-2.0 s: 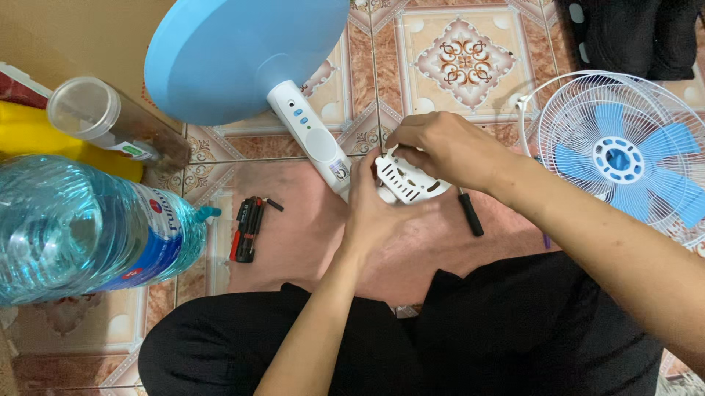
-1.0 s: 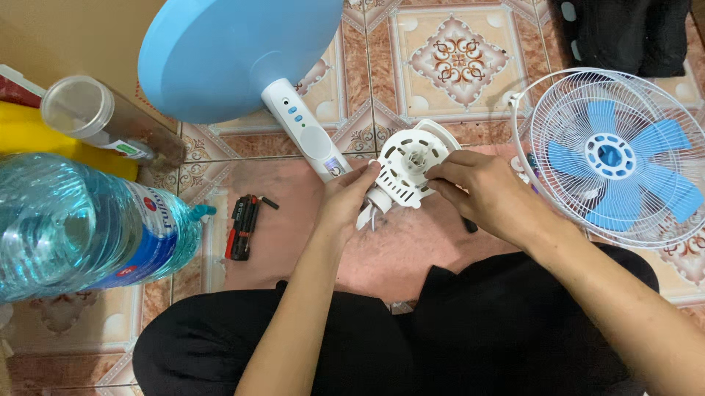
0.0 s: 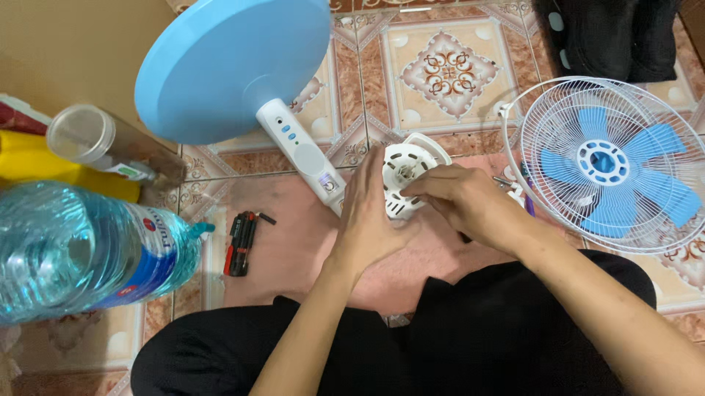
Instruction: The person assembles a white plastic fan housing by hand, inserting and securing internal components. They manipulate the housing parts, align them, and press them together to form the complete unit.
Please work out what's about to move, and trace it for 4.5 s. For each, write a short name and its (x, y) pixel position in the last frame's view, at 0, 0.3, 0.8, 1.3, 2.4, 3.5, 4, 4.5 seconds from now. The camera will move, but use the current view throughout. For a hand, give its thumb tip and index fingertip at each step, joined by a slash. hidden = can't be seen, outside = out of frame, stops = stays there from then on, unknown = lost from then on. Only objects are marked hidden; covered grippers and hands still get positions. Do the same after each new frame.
left hand: (416, 222)/(381, 150) (438, 211)/(394, 131) (436, 222)/(406, 134) (436, 220)/(407, 137) (436, 220)/(414, 144) (433, 218)/(414, 156) (432, 219)/(413, 172) (433, 217)/(414, 173)
right hand: (423, 201)/(405, 199) (460, 168)/(449, 156) (445, 164)/(434, 155) (435, 172)/(431, 164) (431, 175)/(429, 172) (436, 178)/(423, 174) (434, 166)/(419, 166) (427, 170)/(422, 169)

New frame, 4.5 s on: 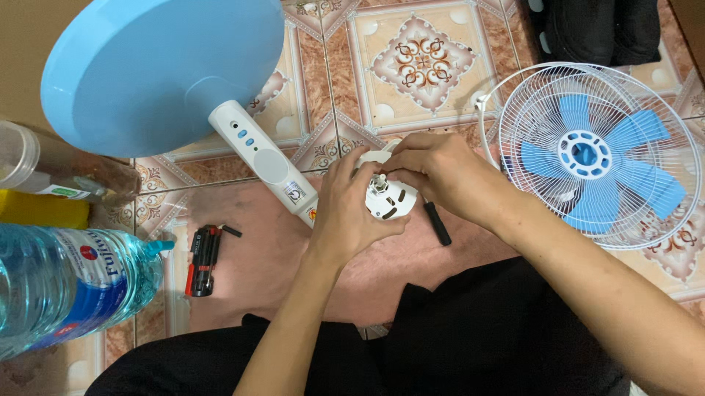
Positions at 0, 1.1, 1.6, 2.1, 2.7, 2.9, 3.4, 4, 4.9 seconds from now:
left hand: (404, 225)/(381, 178) (403, 229)/(379, 156) (402, 226)/(376, 156) (402, 228)/(382, 176) (401, 228)/(380, 175) (401, 227)/(381, 177) (403, 227)/(381, 167) (406, 236)/(372, 147) (405, 231)/(375, 172)
right hand: (392, 178)/(386, 177) (405, 182)/(384, 184) (386, 182)/(377, 168) (388, 184)/(374, 169) (398, 176)/(383, 180) (391, 180)/(383, 181) (386, 180)/(380, 177) (388, 169)/(377, 170) (372, 184)/(389, 188)

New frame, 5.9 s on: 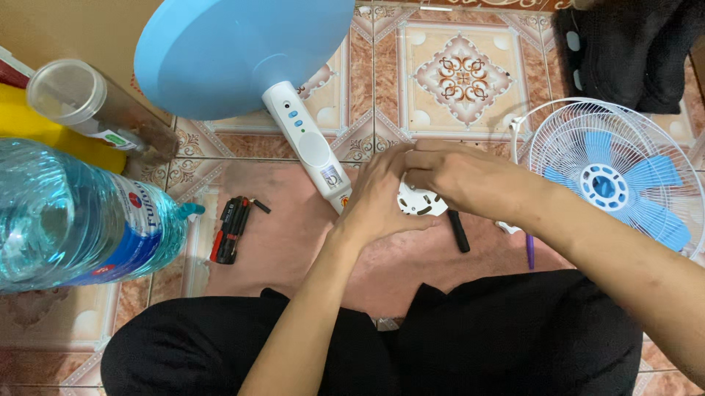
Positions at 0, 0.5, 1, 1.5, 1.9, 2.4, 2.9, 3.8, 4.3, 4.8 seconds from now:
left hand: (438, 228)/(415, 167) (438, 228)/(415, 169) (436, 229)/(415, 172) (436, 228)/(416, 168) (437, 228)/(415, 153) (435, 228)/(408, 143) stops
right hand: (427, 193)/(423, 193) (416, 185)/(427, 189) (428, 195)/(430, 201) (405, 189)/(422, 189) (409, 181)/(426, 178) (419, 188)/(413, 186) (418, 186)/(423, 184) (419, 198)/(422, 181) (423, 188)/(427, 185) (421, 182)/(430, 183)

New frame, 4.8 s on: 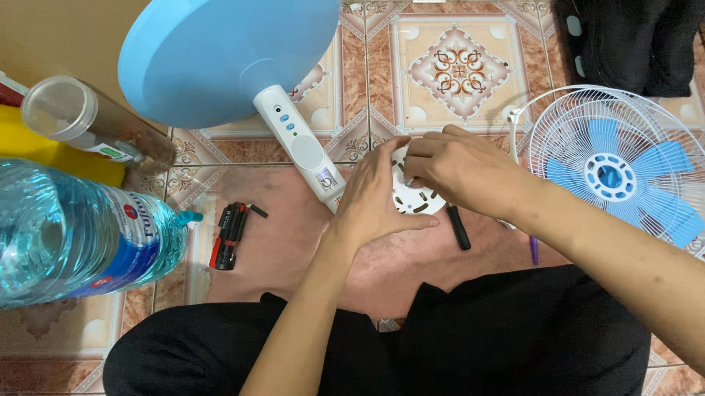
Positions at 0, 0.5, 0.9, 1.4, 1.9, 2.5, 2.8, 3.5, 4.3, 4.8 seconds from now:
left hand: (435, 231)/(402, 143) (431, 229)/(401, 142) (434, 234)/(409, 139) (433, 229)/(416, 139) (430, 236)/(417, 149) (427, 245)/(411, 151) (427, 249)/(416, 158) (427, 243)/(411, 172) (421, 241)/(421, 156) (417, 250)/(425, 136)
right hand: (413, 183)/(423, 183) (419, 192)/(417, 184) (419, 183)/(418, 189) (391, 262)/(430, 199) (372, 242)/(427, 195) (366, 251)/(418, 205) (378, 251)/(421, 213) (382, 253)/(423, 217) (406, 230)/(457, 193) (460, 208)/(407, 184)

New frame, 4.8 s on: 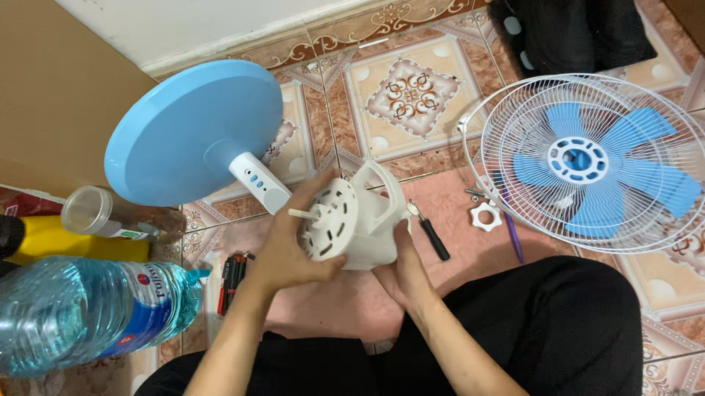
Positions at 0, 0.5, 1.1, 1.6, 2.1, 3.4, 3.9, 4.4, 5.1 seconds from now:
white plastic fan motor housing: (352, 223) (384, 215) (336, 220) (389, 215) (427, 213) (446, 214) (406, 213) (382, 219) (358, 248)
small metal screwdriver bit: hidden (401, 283) (401, 283) (401, 283) (401, 283) (401, 283) (401, 283) (401, 283) (435, 282)
left hand: (346, 269)/(335, 171) (274, 233)/(301, 189) (302, 225)/(325, 203) (344, 243)/(368, 240) (312, 272)/(320, 281) (363, 228)/(368, 218) (371, 233)/(367, 225) (354, 236)/(334, 204) (366, 294)/(340, 209)
right hand: (409, 222)/(367, 208) (425, 207)/(401, 196) (313, 226)/(331, 165) (384, 193)/(398, 172) (451, 184)/(439, 178) (477, 183)/(446, 188) (454, 185)/(429, 183) (421, 200)/(404, 198) (393, 287)/(394, 269)

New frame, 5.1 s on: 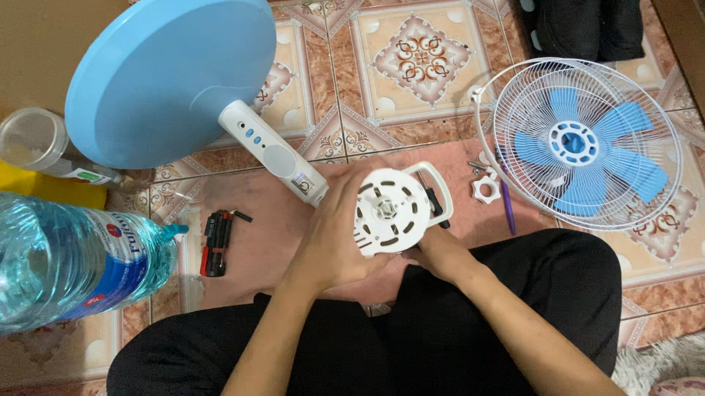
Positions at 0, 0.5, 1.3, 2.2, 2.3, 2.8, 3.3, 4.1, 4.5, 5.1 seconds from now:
white plastic fan motor housing: (391, 211) (410, 238) (408, 236) (407, 234) (405, 233) (403, 234) (399, 237) stops
small metal screwdriver bit: (443, 252) (476, 252) (449, 224) (432, 226) (426, 238) (399, 222) hidden hidden hidden hidden
left hand: (396, 260)/(374, 168) (407, 278)/(405, 206) (413, 281)/(400, 201) (417, 292)/(400, 198) (407, 289)/(396, 196) (409, 283)/(392, 202) (405, 281)/(389, 209) (407, 278)/(387, 223) stops
right hand: (401, 255)/(400, 237) (486, 264)/(486, 262) (461, 229)/(441, 237) (446, 240)/(437, 230) (443, 251)/(431, 237) (405, 233)/(404, 227) (397, 214)/(404, 212) (403, 210)/(413, 215) (404, 212)/(407, 212) (395, 220)/(388, 225)

